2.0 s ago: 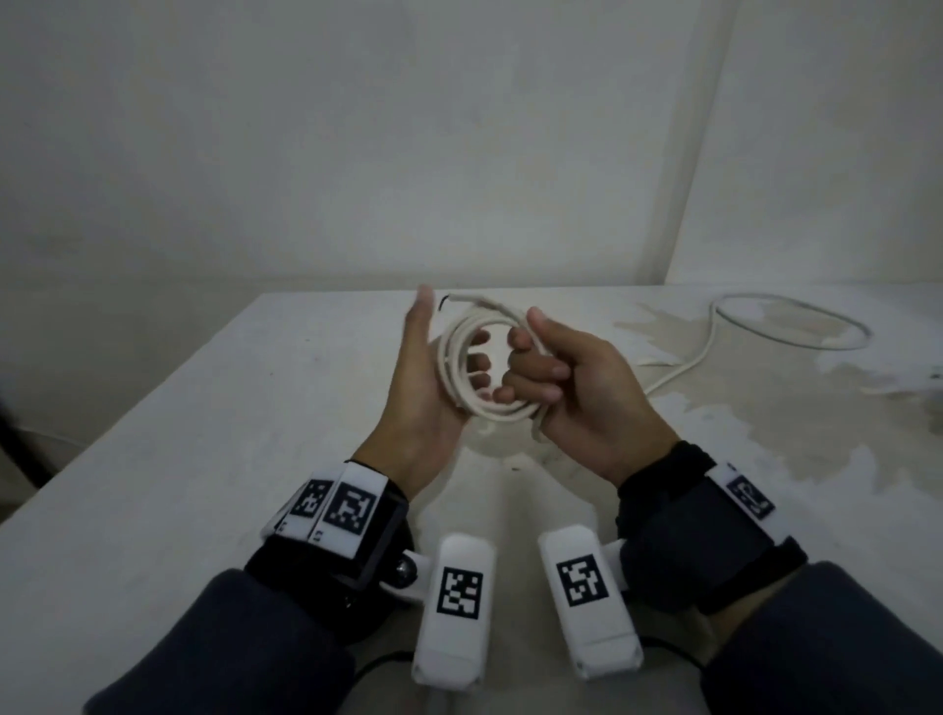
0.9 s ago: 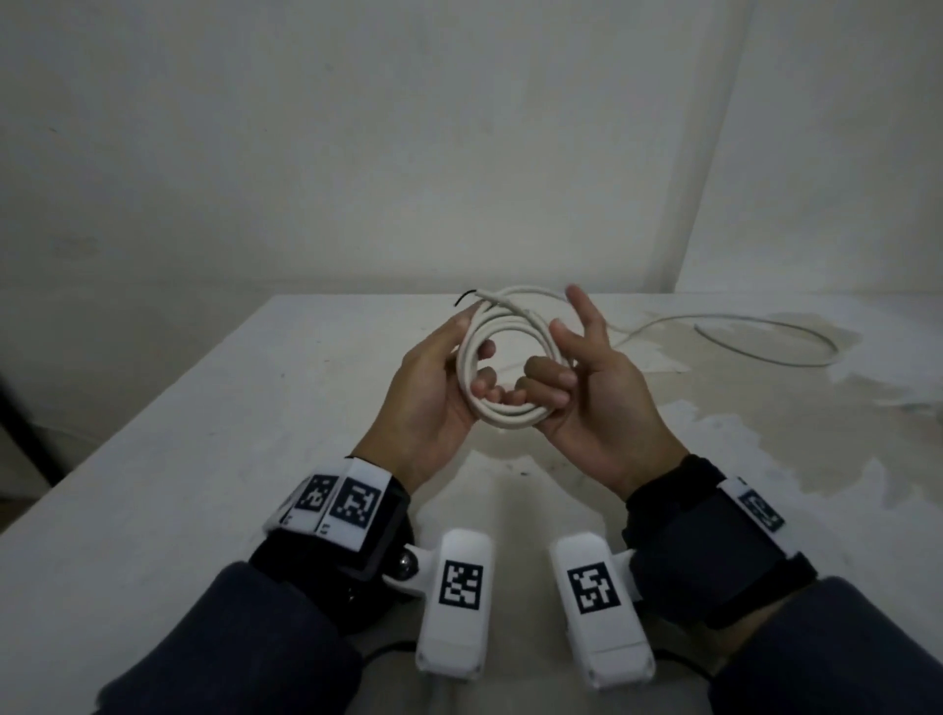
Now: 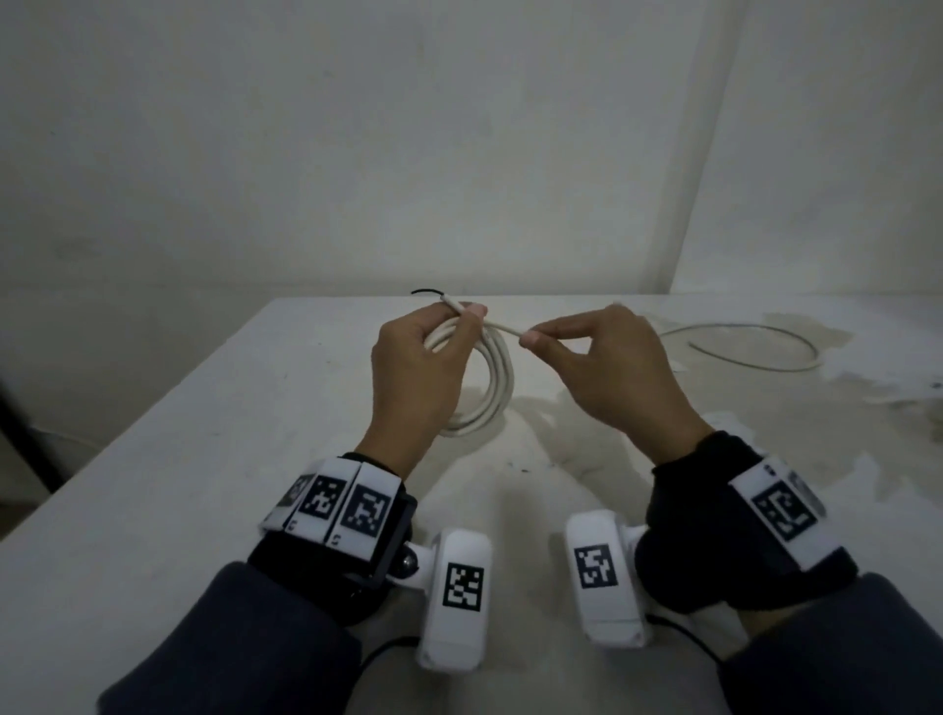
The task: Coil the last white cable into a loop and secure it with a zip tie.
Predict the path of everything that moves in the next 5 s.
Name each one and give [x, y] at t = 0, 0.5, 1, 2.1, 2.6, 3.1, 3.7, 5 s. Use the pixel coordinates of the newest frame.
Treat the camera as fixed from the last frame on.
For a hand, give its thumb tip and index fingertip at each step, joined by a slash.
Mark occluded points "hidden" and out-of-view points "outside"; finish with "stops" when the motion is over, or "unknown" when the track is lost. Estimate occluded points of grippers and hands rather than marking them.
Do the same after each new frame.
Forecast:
white cable: [471, 374] [468, 367] [480, 371] [518, 350] [500, 369] [497, 383] [484, 379] [500, 361]
left hand: [475, 302]/[488, 309] [434, 292]/[452, 322] [452, 299]/[466, 340] [475, 338]/[476, 323] [467, 326]/[490, 321] [469, 341]/[501, 312] [493, 307]/[501, 315] [448, 288]/[485, 330]
right hand: [522, 329]/[518, 334] [497, 344]/[466, 349] [516, 315]/[505, 359] [568, 306]/[557, 345] [542, 319]/[529, 306] [518, 327]/[507, 333] [530, 313]/[523, 280] [546, 310]/[519, 340]

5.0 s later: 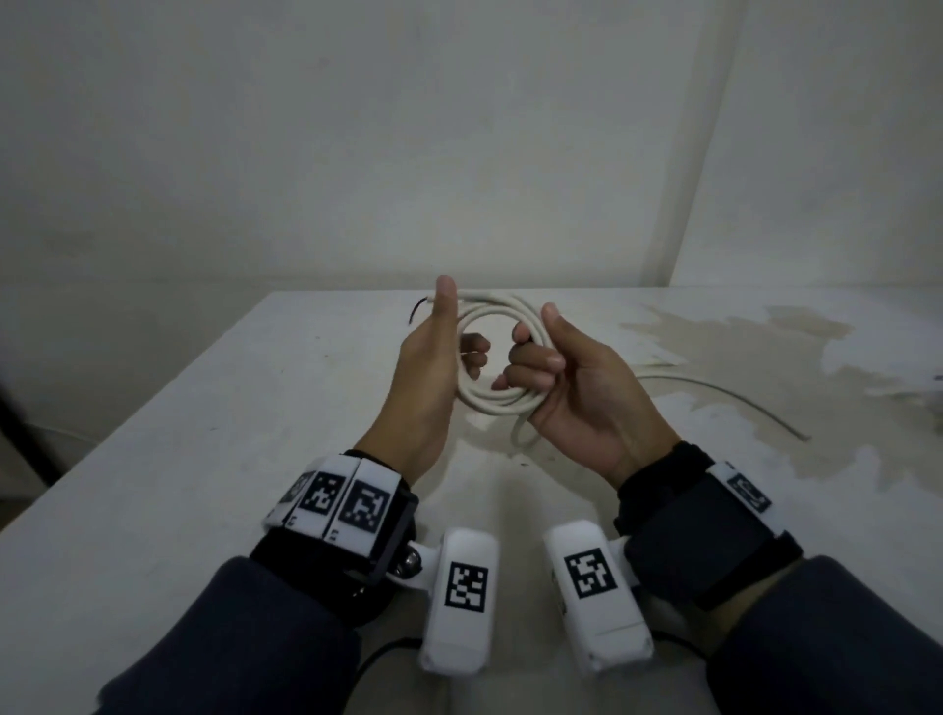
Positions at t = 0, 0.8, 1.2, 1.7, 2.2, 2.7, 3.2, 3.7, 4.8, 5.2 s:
white cable: [500, 354] [522, 341] [506, 356] [513, 360] [514, 361] [512, 371] [509, 381] [514, 387] [518, 408] [517, 406]
left hand: [447, 280]/[485, 323] [463, 316]/[471, 298] [461, 304]/[494, 297] [464, 308]/[468, 269] [468, 312]/[463, 317] [472, 316]/[497, 304] [475, 321]/[506, 315] [452, 295]/[483, 271] [518, 337]/[526, 358] [521, 345]/[524, 344]
right hand: [546, 302]/[519, 333] [576, 306]/[556, 327] [550, 316]/[536, 321] [547, 316]/[522, 298] [549, 319]/[523, 302] [542, 322]/[516, 308] [540, 320]/[523, 324] [535, 334]/[524, 339] [538, 323]/[525, 331] [546, 327]/[531, 325]

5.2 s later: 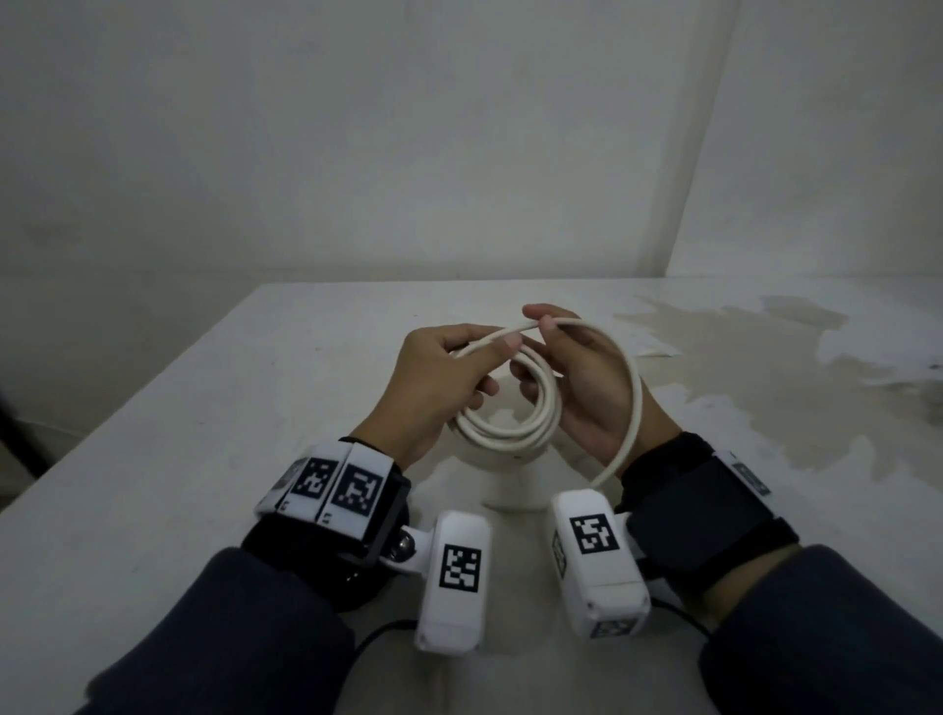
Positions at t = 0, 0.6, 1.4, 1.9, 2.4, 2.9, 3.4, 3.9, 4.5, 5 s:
white cable: [510, 398] [488, 368] [487, 357] [538, 420] [488, 371] [544, 364] [557, 349] [577, 338] [496, 327] [516, 382]
left hand: [514, 336]/[517, 335] [455, 304]/[465, 315] [458, 302]/[458, 307] [524, 305]/[545, 364] [453, 281]/[478, 343] [491, 321]/[529, 348] [522, 324]/[545, 341] [589, 386]/[605, 361] [459, 296]/[492, 315] [486, 306]/[496, 352]
right hand: [540, 317]/[523, 316] [535, 314]/[496, 309] [517, 314]/[502, 306] [515, 352]/[508, 370] [507, 313]/[487, 309] [570, 293]/[548, 295] [610, 299]/[585, 295] [621, 338]/[609, 311] [543, 333]/[531, 322] [545, 313]/[534, 320]

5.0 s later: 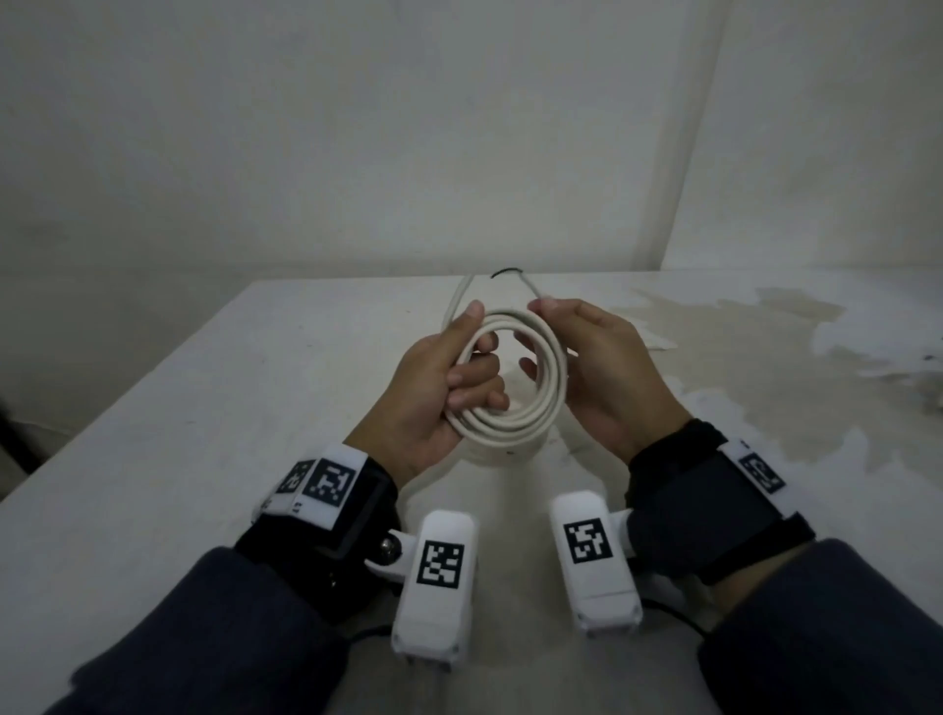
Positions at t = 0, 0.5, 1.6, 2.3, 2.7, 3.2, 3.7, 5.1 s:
white cable: [507, 376] [501, 380] [505, 368] [548, 340] [519, 344] [510, 349] [502, 369] [506, 375]
left hand: [476, 300]/[486, 346] [472, 300]/[487, 350] [367, 301]/[418, 337] [470, 336]/[485, 329] [441, 320]/[463, 303] [422, 304]/[448, 292] [458, 307]/[487, 296] [492, 308]/[486, 320]
right hand: [536, 306]/[525, 313] [562, 291]/[556, 304] [523, 312]/[502, 331] [592, 288]/[575, 287] [559, 288]/[542, 282] [549, 293]/[528, 288] [521, 310]/[499, 293] [542, 315]/[532, 326]

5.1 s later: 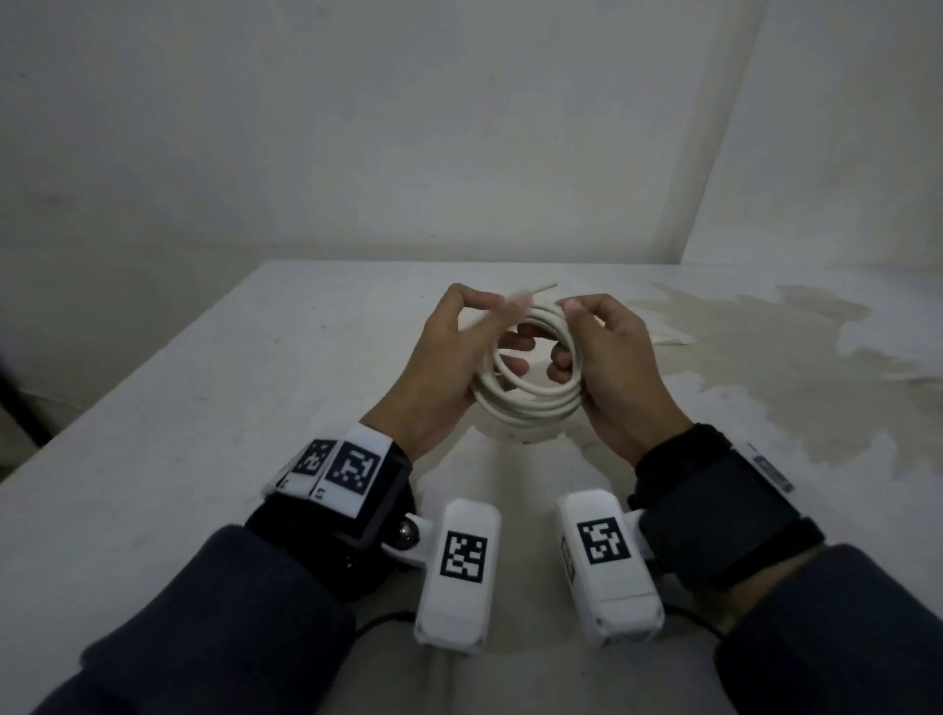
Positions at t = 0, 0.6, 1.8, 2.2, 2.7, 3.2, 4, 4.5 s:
white cable: [526, 364] [528, 360] [521, 383] [676, 396] [826, 468] [773, 459] [581, 421] [585, 422]
black zip tie: hidden hidden hidden outside outside outside [629, 341] [641, 337]
left hand: [516, 295]/[508, 306] [523, 316]/[515, 306] [493, 306]/[495, 322] [661, 328]/[646, 341] [840, 389]/[803, 400] [785, 385]/[753, 394] [578, 352]/[549, 369] [586, 347]/[558, 367]
right hand: [565, 303]/[555, 314] [575, 293]/[557, 300] [505, 326]/[530, 331] [666, 335]/[678, 337] outside outside [600, 331]/[598, 337] [603, 364]/[602, 322]

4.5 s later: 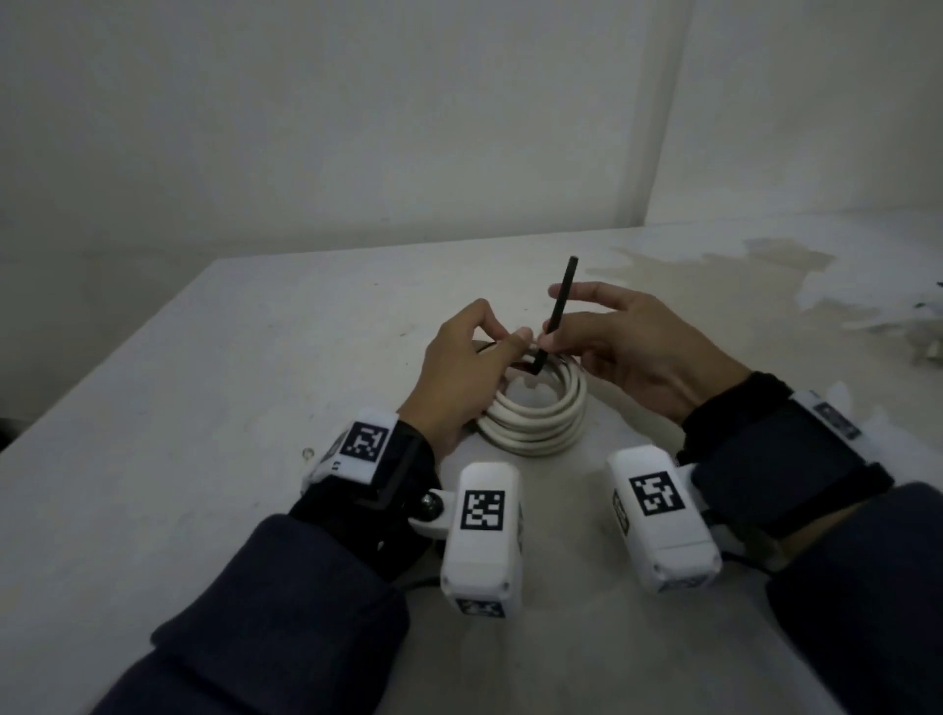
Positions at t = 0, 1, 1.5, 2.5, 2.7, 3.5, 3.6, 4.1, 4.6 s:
black zip tie: [557, 314] [543, 349] [554, 325] [500, 340] [504, 341] [546, 341] stops
left hand: [529, 325]/[501, 348] [539, 327]/[514, 344] [528, 323]/[504, 335] [510, 329]/[492, 334] [513, 330]/[493, 337] [526, 322]/[520, 325] stops
right hand: [545, 342]/[544, 297] [541, 367]/[560, 348] [564, 278]/[547, 261] [547, 371]/[534, 360] [538, 363]/[523, 348] [557, 326]/[528, 302] [557, 324]/[527, 300] [550, 320]/[529, 299] [547, 311]/[531, 299]

